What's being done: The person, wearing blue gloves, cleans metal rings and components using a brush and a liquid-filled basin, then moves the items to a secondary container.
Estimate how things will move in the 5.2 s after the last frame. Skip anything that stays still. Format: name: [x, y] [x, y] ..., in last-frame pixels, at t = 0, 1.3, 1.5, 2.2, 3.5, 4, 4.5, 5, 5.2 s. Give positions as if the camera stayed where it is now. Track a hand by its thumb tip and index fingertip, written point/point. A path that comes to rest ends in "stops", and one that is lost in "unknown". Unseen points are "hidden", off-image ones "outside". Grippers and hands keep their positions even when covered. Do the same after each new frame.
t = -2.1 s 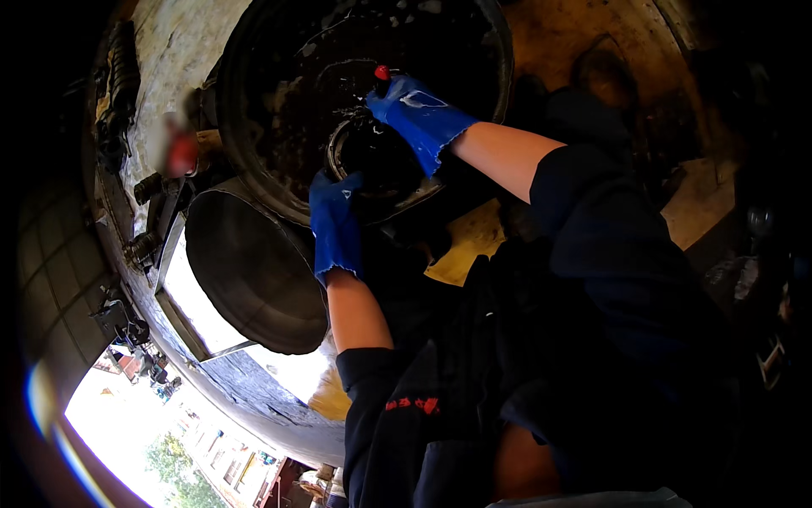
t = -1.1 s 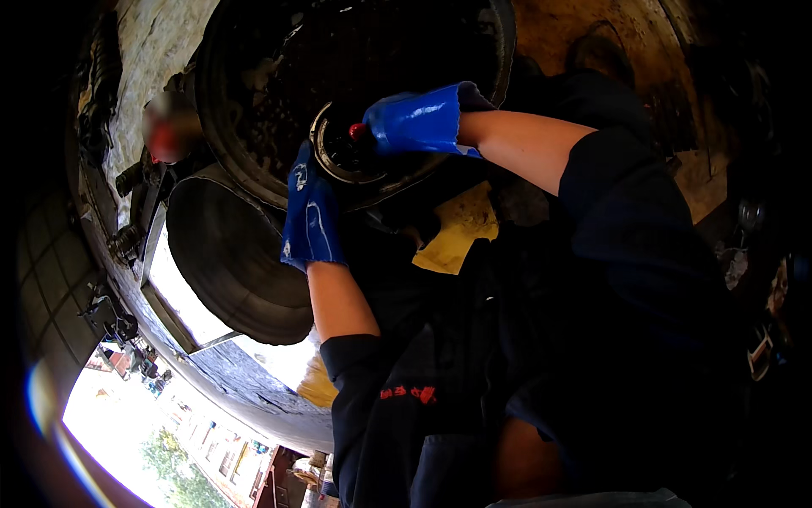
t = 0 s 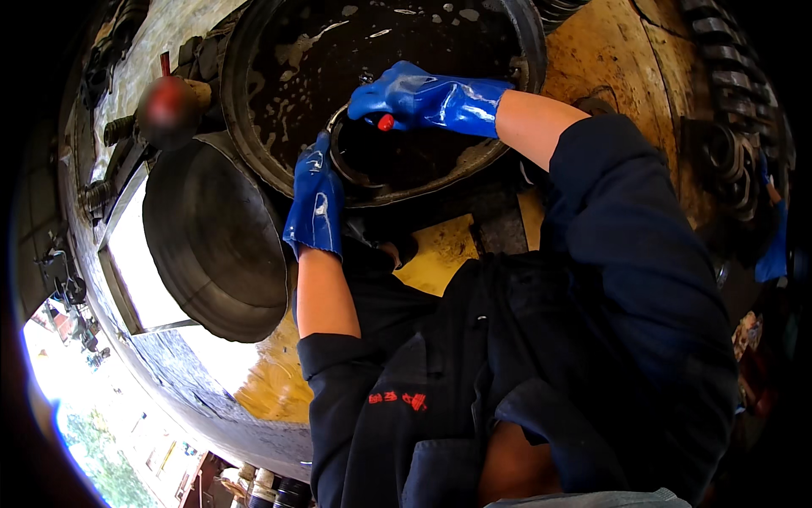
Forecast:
black brush with red-tipped handle: [377, 112] [379, 134] [397, 137] [374, 157] [385, 112] [387, 140] [373, 92] [399, 87] [392, 112]
left hand: [325, 141]/[334, 133] [321, 131]/[337, 134] [322, 128]/[339, 128] [315, 135]/[333, 140] [325, 140]/[329, 120] [321, 150]/[327, 127] [315, 144]/[330, 134] [322, 156]/[319, 126] [330, 143]/[323, 124]
right hand: [377, 121]/[352, 116] [390, 146]/[377, 149] [397, 150]/[402, 156] [372, 168]/[350, 149] [375, 122]/[366, 115] [390, 149]/[400, 140] [356, 87]/[363, 103] [391, 91]/[388, 99] [381, 126]/[377, 111]

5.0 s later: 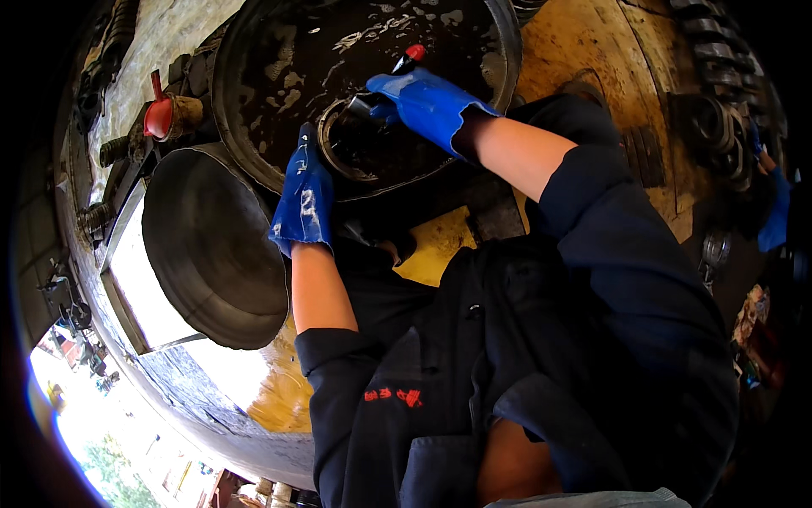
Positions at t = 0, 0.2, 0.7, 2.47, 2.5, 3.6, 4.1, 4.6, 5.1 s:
shiny metal bearing ring: [355, 140] [361, 134] [360, 136] [322, 94] [322, 94] [322, 124] [357, 95] [324, 119] [340, 125]
black brush with red-tipped handle: [383, 84] [378, 109] [374, 142] [373, 86] [370, 88] [399, 67] [406, 54] [390, 81] [375, 105]
left hand: [314, 156]/[309, 127] [321, 143]/[314, 126] [346, 126]/[344, 131] [315, 112]/[300, 101] [317, 110]/[302, 98] [305, 117]/[295, 111] [347, 90]/[332, 81] [320, 114]/[303, 107] [334, 113]/[325, 111]
right hand: [376, 88]/[374, 97] [369, 123]/[365, 109] [387, 149]/[393, 142] [360, 105]/[376, 123] [357, 109]/[367, 124] [389, 73]/[395, 73] [395, 64]/[394, 64] [391, 96]/[385, 100] [369, 104]/[371, 94]

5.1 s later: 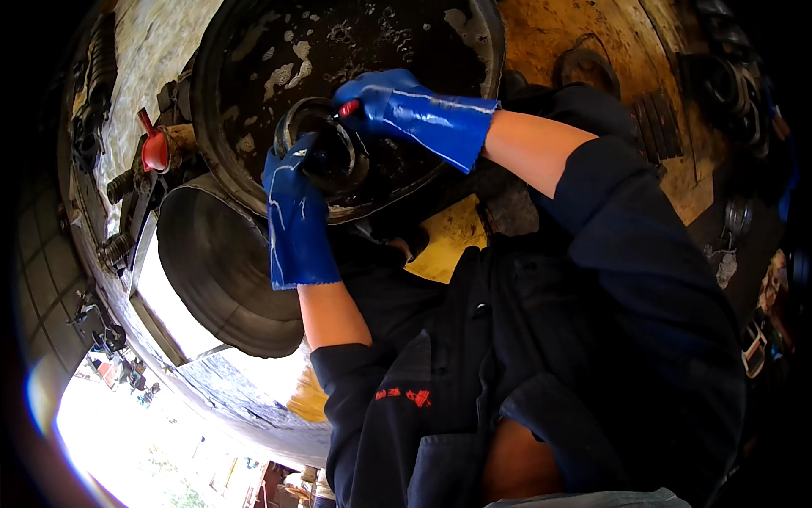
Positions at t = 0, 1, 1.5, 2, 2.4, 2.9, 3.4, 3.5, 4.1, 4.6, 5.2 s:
shiny metal bearing ring: [321, 147] [333, 142] [329, 170] [322, 153] [317, 166] [329, 167] [322, 164] [325, 160] [304, 153] [327, 156] [337, 152]
black brush with red-tipped handle: [351, 119] [372, 126] [354, 147] [359, 138] [365, 84] [316, 128] [305, 128] [320, 113] [360, 94] [355, 85] [368, 110]
left hand: [310, 138]/[303, 135] [356, 151]/[338, 159] [310, 127]/[309, 136] [331, 160]/[330, 157] [285, 177]/[287, 163] [288, 175]/[296, 162] [294, 161]/[292, 158] [297, 159]/[293, 153] [291, 151]/[286, 148] [321, 152]/[314, 144] [333, 149]/[342, 138]
right hand: [345, 121]/[346, 108] [383, 150]/[386, 151] [365, 163]/[378, 165] [379, 168]/[371, 168] [358, 93]/[361, 84] [315, 137]/[298, 126] [305, 142]/[287, 130] [319, 127]/[310, 114] [354, 119]/[367, 116] [348, 90]/[356, 85] [379, 133]/[394, 139]

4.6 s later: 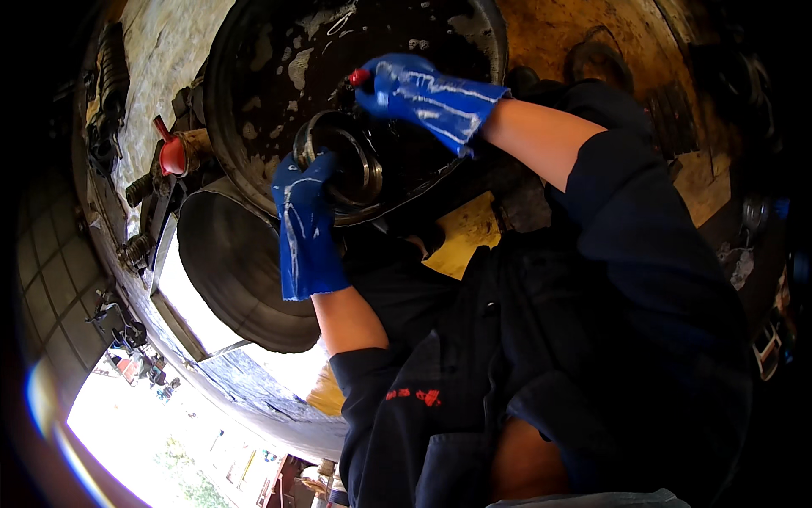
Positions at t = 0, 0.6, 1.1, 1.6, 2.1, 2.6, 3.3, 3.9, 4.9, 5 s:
shiny metal bearing ring: [339, 159] [349, 154] [357, 151] [355, 140] [338, 159] [353, 156] [354, 159] [355, 157] [349, 160] [348, 158]
black brush with red-tipped handle: [363, 88] [377, 113] [380, 109] [383, 105] [333, 125] [366, 96] [365, 164] [346, 139] [350, 136] [351, 143]
left hand: [333, 155]/[325, 147] [346, 151]/[354, 140] [329, 154]/[334, 146] [357, 134]/[356, 132] [340, 175]/[337, 162] [312, 155]/[329, 149] [330, 183]/[312, 160] [325, 178]/[314, 156] stops
right hand: [356, 93]/[364, 88] [387, 137]/[403, 141] [379, 124]/[398, 129] [380, 122]/[397, 127] [324, 129]/[332, 139] [359, 116]/[351, 118] [389, 165]/[389, 161] [345, 132]/[326, 130] [363, 158]/[336, 147] [361, 155]/[345, 154]

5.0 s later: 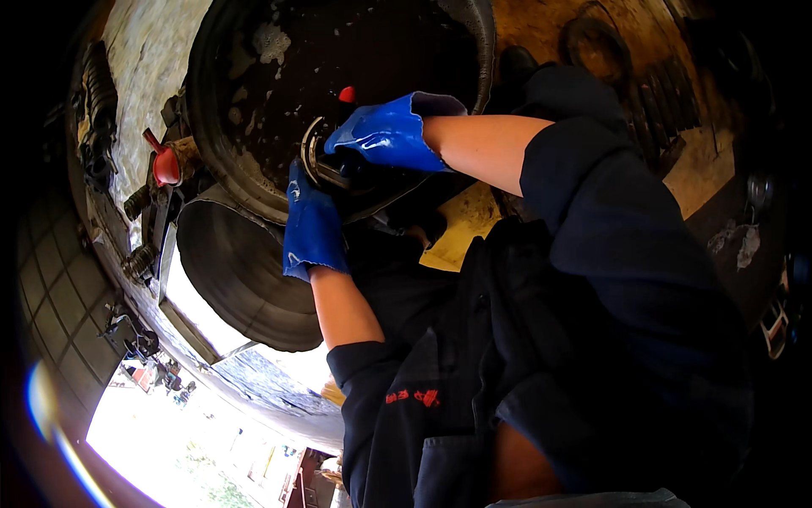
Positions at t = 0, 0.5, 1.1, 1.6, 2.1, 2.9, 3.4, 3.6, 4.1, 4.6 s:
shiny metal bearing ring: [339, 155] [342, 156] [334, 146] [323, 148] [304, 153] [307, 144] [294, 145] [300, 140] [302, 154] [310, 159]
black brush with red-tipped handle: [339, 140] [349, 153] [335, 93] [320, 105] [351, 104] [354, 105] [337, 106] [340, 125] [346, 137] [346, 76]
left hand: [315, 181]/[300, 156] [328, 160]/[328, 150] [306, 158]/[313, 142] [296, 153]/[295, 139] [296, 147]/[279, 141] [305, 148]/[290, 137] [301, 153]/[287, 143] [307, 150]/[291, 139] [292, 153]/[278, 145] [287, 158]/[283, 154]
right hand: [349, 151]/[334, 151] [378, 157]/[375, 152] [336, 101]/[327, 98] [314, 116]/[304, 105] [351, 126]/[369, 121] [348, 123]/[363, 119] [336, 140]/[353, 131] [341, 151]/[353, 142] [349, 155]/[349, 143] [344, 93]/[343, 86]

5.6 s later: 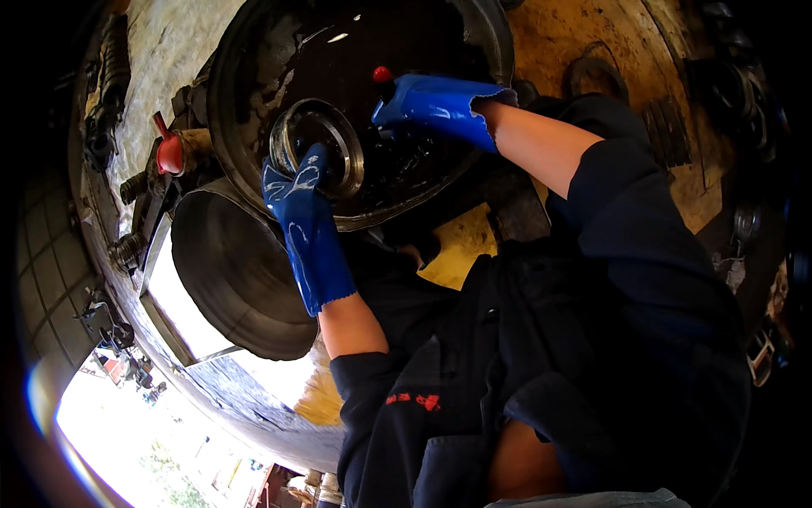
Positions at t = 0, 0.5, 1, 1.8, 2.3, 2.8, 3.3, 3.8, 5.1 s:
shiny metal bearing ring: [317, 149] [316, 140] [359, 152] [327, 155] [326, 152] [311, 154] stops
black brush with red-tipped handle: [386, 99] [381, 106] [359, 119] [317, 114] [362, 90] [378, 90] [360, 115] [366, 131] [378, 96]
left hand: [308, 153]/[293, 138] [306, 168]/[282, 141] [352, 165]/[334, 136] [292, 166]/[303, 146] [309, 153]/[305, 146] [300, 151]/[289, 147] [307, 144]/[297, 141] [304, 153]/[300, 149] [311, 149]/[298, 145]
right hand: [372, 122]/[388, 126] [351, 126]/[355, 136] [371, 120]/[356, 117] [306, 129]/[295, 122] [346, 105]/[355, 105] [369, 107]/[380, 105] [352, 120]/[350, 108] [359, 134]/[348, 127] [370, 118]/[383, 121]

